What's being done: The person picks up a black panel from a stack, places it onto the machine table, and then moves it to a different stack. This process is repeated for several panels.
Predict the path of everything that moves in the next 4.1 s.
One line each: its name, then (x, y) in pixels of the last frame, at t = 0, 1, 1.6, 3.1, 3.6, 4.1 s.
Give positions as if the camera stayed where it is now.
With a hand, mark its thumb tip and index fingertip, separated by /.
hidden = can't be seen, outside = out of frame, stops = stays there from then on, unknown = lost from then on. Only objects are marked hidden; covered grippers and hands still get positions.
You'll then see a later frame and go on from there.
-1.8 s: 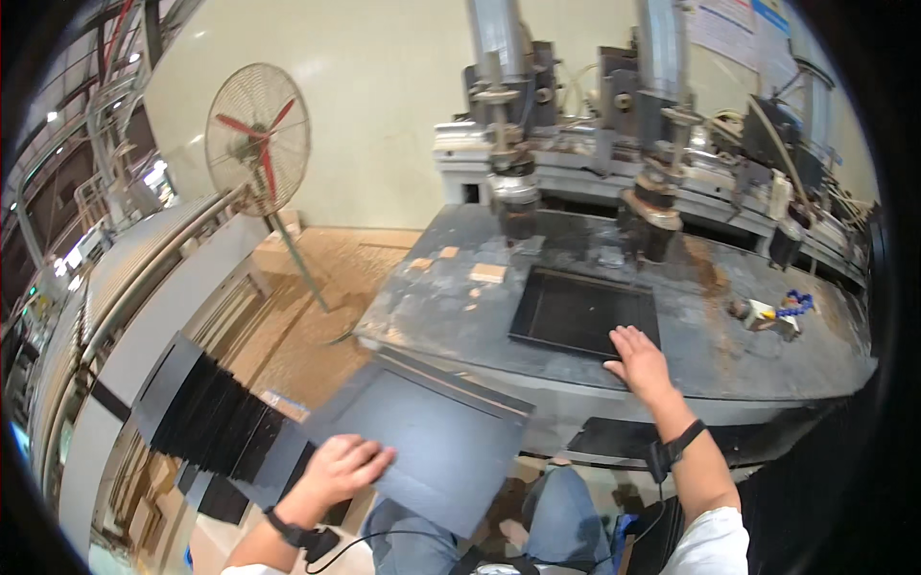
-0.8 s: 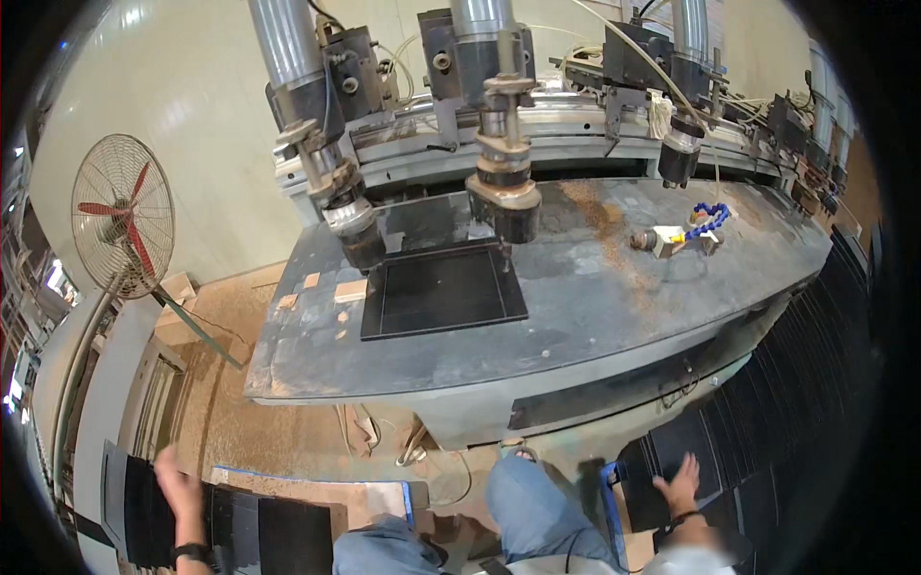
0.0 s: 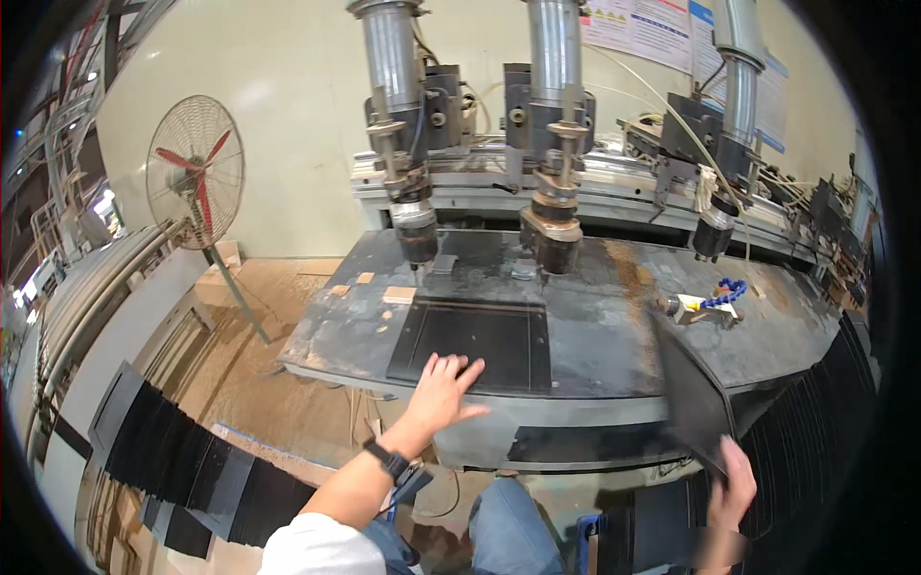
black panel: (472, 344) (108, 418) (132, 414) hidden hidden hidden
black panel: (691, 391) (478, 311) (478, 311) (100, 407) (102, 410) (106, 414)
black panel: hidden hidden hidden hidden (653, 525) (681, 380)
left hand: (483, 403)/(482, 362) (123, 437)/(111, 424) (432, 384)/(433, 346) (108, 440)/(93, 423) (393, 366)/(409, 334) (492, 374)/(472, 333)
right hand: (723, 475)/(725, 445) (541, 375)/(542, 345) (627, 564)/(658, 542) (560, 449)/(565, 425) (633, 563)/(646, 544) (723, 468)/(725, 444)

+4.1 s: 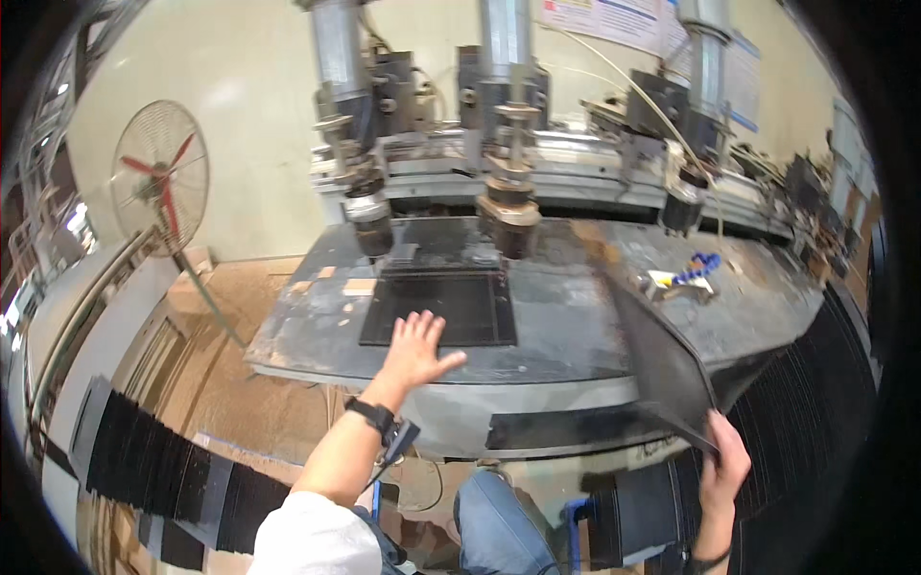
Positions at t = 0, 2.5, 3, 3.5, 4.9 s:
black panel: (659, 359) (309, 470) (78, 417) hidden hidden
black panel: hidden hidden hidden (731, 555) outside
left hand: (461, 362)/(438, 321) (262, 500)/(267, 490) (78, 444)/(73, 428) (200, 436)/(190, 423) (616, 504)/(618, 498)
right hand: (710, 448)/(710, 424) (506, 353)/(510, 325) (515, 337)/(513, 309) outside outside

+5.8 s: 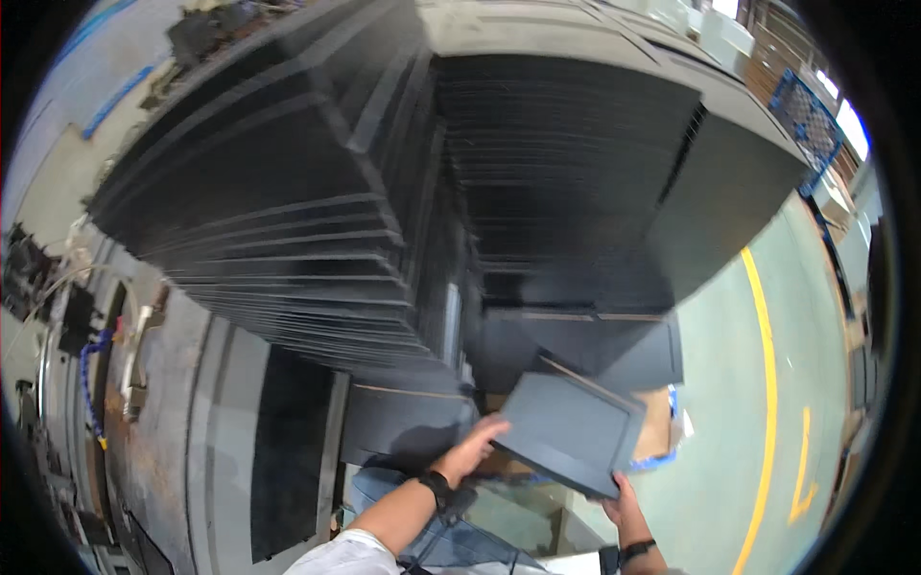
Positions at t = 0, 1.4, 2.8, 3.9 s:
black panel: (567, 427) (387, 464) hidden hidden
stack of black panels: (317, 201) (317, 201) (333, 279) (295, 347)
left hand: (506, 435)/(503, 418) (58, 234)/(91, 212) (308, 386)/(331, 396) (306, 399)/(324, 407)
right hand: (616, 474)/(607, 467) outside (474, 325)/(485, 313) (463, 349)/(456, 357)

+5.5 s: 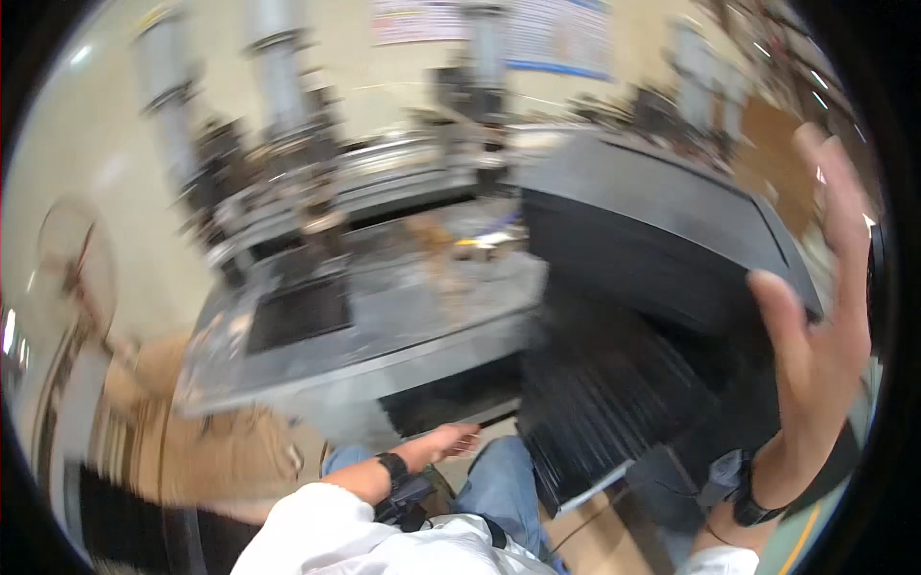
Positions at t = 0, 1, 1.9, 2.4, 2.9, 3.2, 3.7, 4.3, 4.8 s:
black panel: (299, 313) (299, 313) (167, 493) hidden hidden hidden hidden hidden hidden
black panel: (669, 208) (669, 208) (306, 325) (294, 324) (305, 322) (305, 322) (272, 331) (158, 487) hidden
black panel: hidden hidden hidden hidden (684, 186) (661, 178) (319, 320) (311, 320) (307, 322)
left hand: (475, 426)/(480, 433) (359, 398)/(360, 384) (194, 538)/(189, 522) unknown
right hand: (732, 249)/(764, 132) (732, 242)/(726, 166) (336, 349)/(327, 332) (331, 340)/(313, 312) unknown

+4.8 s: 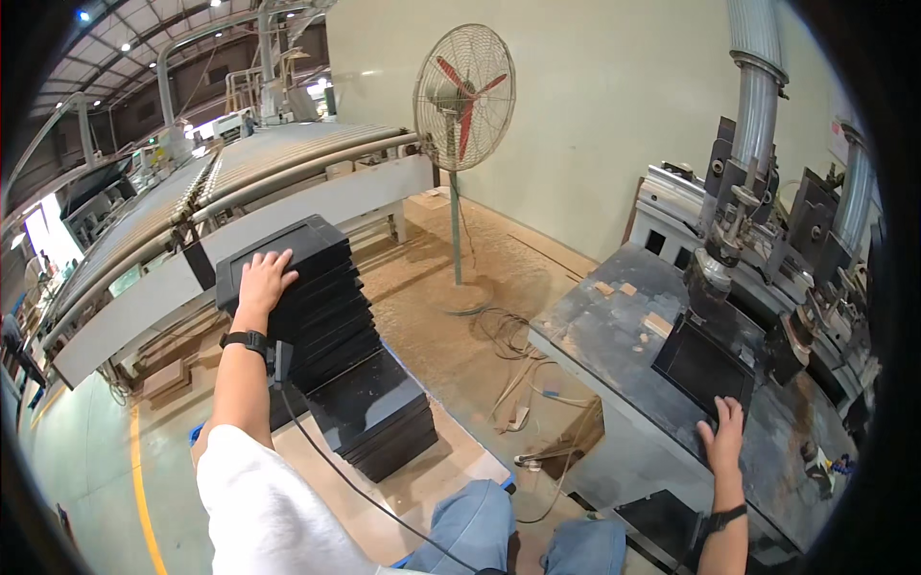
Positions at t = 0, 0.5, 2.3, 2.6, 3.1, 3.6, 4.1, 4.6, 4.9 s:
black panel: (704, 369) (704, 369) (704, 369) (704, 369) (696, 406) (485, 450) (269, 248) (292, 247) (297, 242)
left hand: (289, 273)/(285, 253) (365, 526)/(368, 526) (323, 556)/(317, 553) (655, 453)/(667, 427) (679, 454)/(691, 425) (431, 475)/(451, 463) (267, 268)/(269, 254) (344, 265)/(344, 238) (671, 416)/(686, 382)
right hand: (705, 432)/(719, 407) outside outside unknown

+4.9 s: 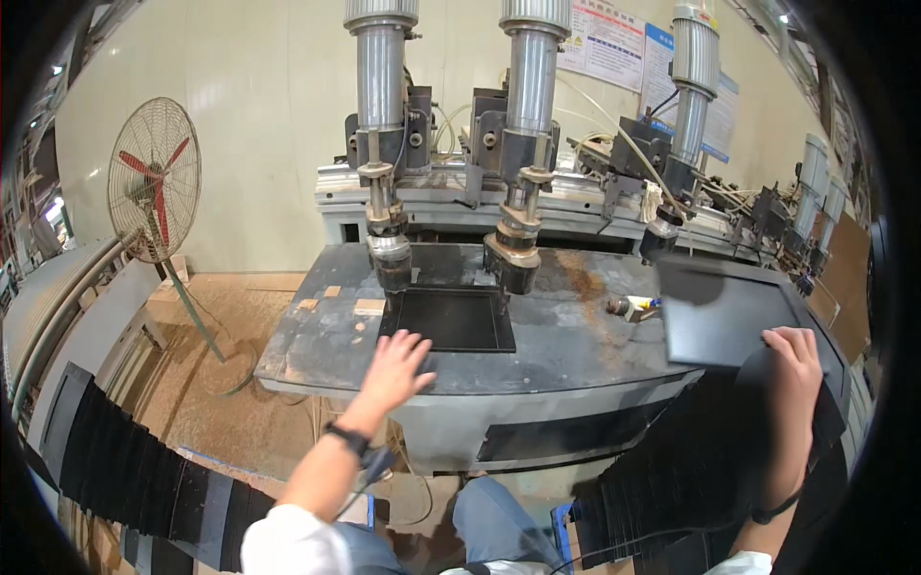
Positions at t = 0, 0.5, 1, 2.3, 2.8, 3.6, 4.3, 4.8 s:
black panel: (449, 321) (428, 403) (100, 451) (58, 414) (58, 414) hidden hidden hidden
black panel: (731, 316) (494, 337) (447, 316) (443, 320) (283, 492) (53, 415) stops
black panel: hidden (799, 333) hidden (590, 310) (449, 316) (446, 319) (427, 346) (173, 465)
black panel: hidden hidden hidden (807, 347) hidden hidden (511, 342) (446, 317)
left hand: (432, 377)/(425, 342) (413, 430)/(424, 406) (102, 495)/(95, 476) (462, 371)/(440, 340) (259, 530)/(268, 518) (83, 417)/(63, 398) (443, 401)/(441, 369) (163, 509)/(163, 495)
right hand: (781, 364)/(776, 335) (517, 360)/(509, 346) (467, 349)/(465, 329) (681, 353)/(668, 333) (488, 354)/(486, 332) unknown

